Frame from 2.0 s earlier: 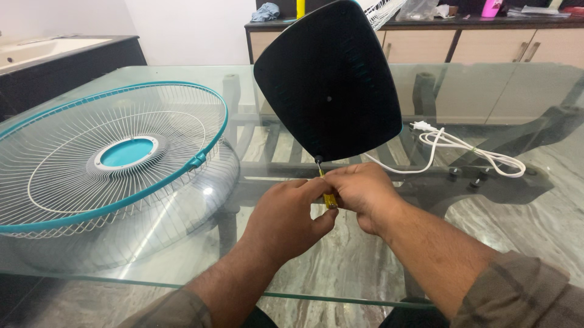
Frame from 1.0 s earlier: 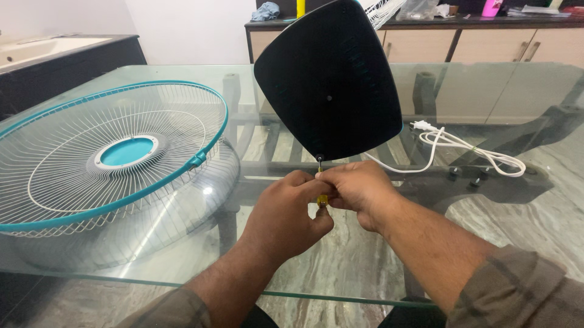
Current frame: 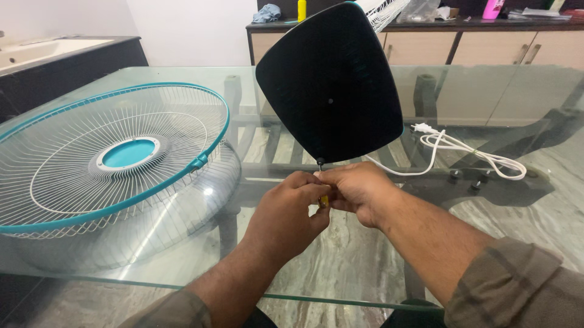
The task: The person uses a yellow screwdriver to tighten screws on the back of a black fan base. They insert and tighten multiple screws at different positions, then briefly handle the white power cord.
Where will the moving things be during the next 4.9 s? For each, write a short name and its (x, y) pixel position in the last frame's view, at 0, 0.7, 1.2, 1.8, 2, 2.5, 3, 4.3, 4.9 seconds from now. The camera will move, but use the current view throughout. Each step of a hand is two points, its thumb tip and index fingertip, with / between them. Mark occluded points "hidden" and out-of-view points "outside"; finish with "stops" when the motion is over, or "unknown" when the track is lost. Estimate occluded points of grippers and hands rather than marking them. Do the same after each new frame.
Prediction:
left hand: (324, 211)/(328, 195) (323, 210)/(325, 191) (330, 213)/(327, 185) (332, 211)/(320, 188) (325, 211)/(322, 191) (330, 209)/(318, 182) (317, 206)/(325, 186) (322, 209)/(319, 193) (329, 205)/(315, 190)
right hand: (318, 173)/(314, 181) (318, 173)/(318, 179) (323, 171)/(323, 174) (321, 170)/(323, 173) (320, 170)/(318, 176) stops

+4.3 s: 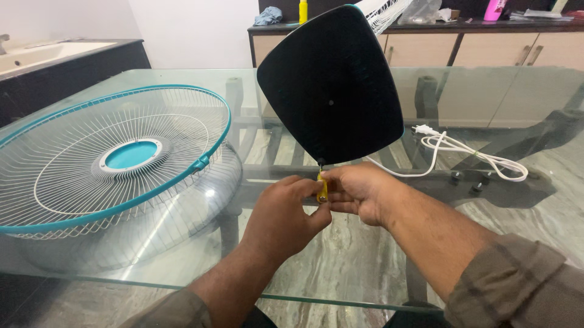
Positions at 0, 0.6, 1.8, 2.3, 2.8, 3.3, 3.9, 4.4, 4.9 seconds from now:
yellow screwdriver: (322, 186) (322, 183) (315, 188) (319, 190) (311, 186) (311, 182) (317, 188) (310, 185) (312, 178)
left hand: (324, 211)/(321, 195) (330, 207)/(317, 192) (316, 208)/(324, 192) (327, 215)/(324, 184) (313, 204)/(311, 191) (306, 197)/(316, 191) (328, 202)/(304, 203) (309, 198)/(304, 196) (305, 194)/(302, 192)
right hand: (325, 170)/(318, 181) (324, 171)/(318, 179) (311, 173)/(312, 183) (321, 173)/(315, 183) (319, 172)/(314, 183) (313, 171)/(311, 183) (319, 177)/(318, 183) (315, 177)/(315, 188) (381, 144)/(411, 135)

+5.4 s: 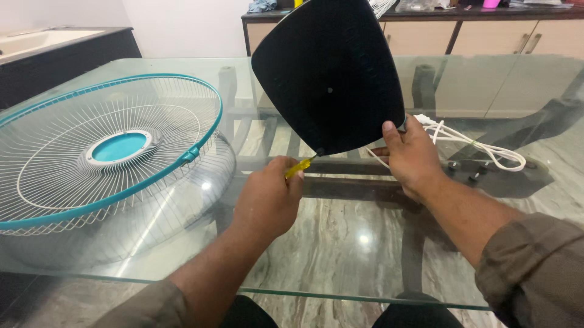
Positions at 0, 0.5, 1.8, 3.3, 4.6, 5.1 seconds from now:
yellow screwdriver: (298, 168) (305, 164) hidden (255, 191) (280, 175) (307, 175)
left hand: (299, 172)/(293, 168) (305, 159)/(308, 175) (302, 169)/(291, 161) (321, 155)/(305, 168) (282, 186)/(272, 177) (306, 181)/(300, 183)
right hand: (385, 122)/(382, 119) (382, 125)/(381, 132) (374, 135)/(388, 130) (369, 139)/(383, 142) (375, 146)/(397, 140) (371, 144)/(398, 114)

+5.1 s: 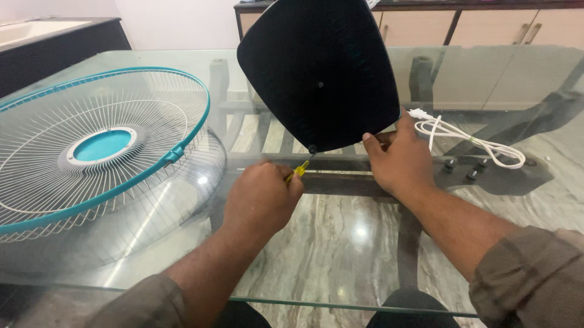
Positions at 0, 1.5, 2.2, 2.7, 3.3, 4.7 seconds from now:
yellow screwdriver: (299, 170) (305, 167) (303, 166) (298, 168) (241, 169) (243, 177)
black rubber foot with screw: (450, 164) (450, 164) (450, 164) (450, 164) hidden (323, 176)
left hand: (297, 177)/(292, 179) (304, 172)/(298, 175) (308, 172)/(297, 170) (302, 173)/(290, 171) (250, 180)/(242, 161) (324, 180)/(324, 164)
right hand: (366, 137)/(394, 106) (373, 125)/(378, 117) (372, 127)/(373, 121) (369, 130)/(385, 119) (396, 163)/(413, 146) (332, 173)/(326, 173)

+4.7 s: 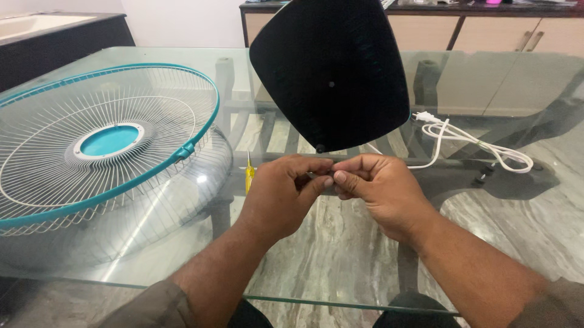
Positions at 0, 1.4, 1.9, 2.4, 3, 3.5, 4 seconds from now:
yellow screwdriver: (249, 176) (249, 176) (249, 176) (249, 176) (249, 176) (255, 171) (261, 166)
table fan with black base: (330, 73) (330, 73) (330, 73) (330, 73) (330, 73) (333, 75) (315, 75)
black rubber foot with screw: (330, 176) (331, 179) (401, 127) (403, 124) (405, 121) (406, 118) (386, 121)
left hand: (331, 180)/(331, 164) (325, 180)/(322, 178) (325, 186)/(321, 186) (324, 187)/(321, 187) (326, 185)/(322, 187) (299, 170)/(291, 163) (264, 179)/(260, 151)
right hand: (338, 173)/(332, 174) (338, 184)/(334, 174) (399, 132)/(397, 130) (401, 128)/(400, 126) (401, 126)/(404, 125) (402, 122)/(404, 107) (383, 129)/(388, 116)

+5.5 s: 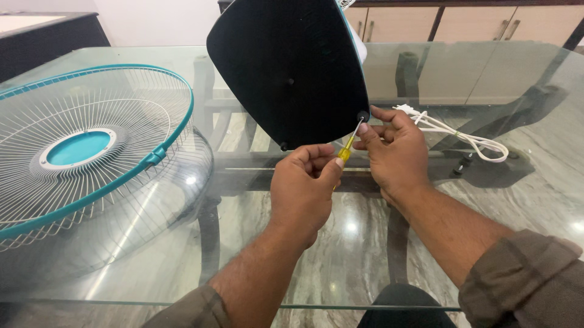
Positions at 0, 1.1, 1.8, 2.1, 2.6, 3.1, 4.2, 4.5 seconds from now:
left hand: (340, 161)/(337, 153) (343, 167)/(340, 166) (348, 165)/(339, 158) (343, 175)/(339, 168) (350, 179)/(338, 163) (344, 170)/(338, 163) (336, 172)/(328, 167) (340, 176)/(331, 164)
right hand: (360, 125)/(365, 109) (363, 128)/(349, 134) (356, 131)/(343, 142) (362, 132)/(345, 140) (356, 132)/(351, 145) (360, 129)/(350, 141) (355, 124)/(346, 141) (353, 125)/(352, 142)

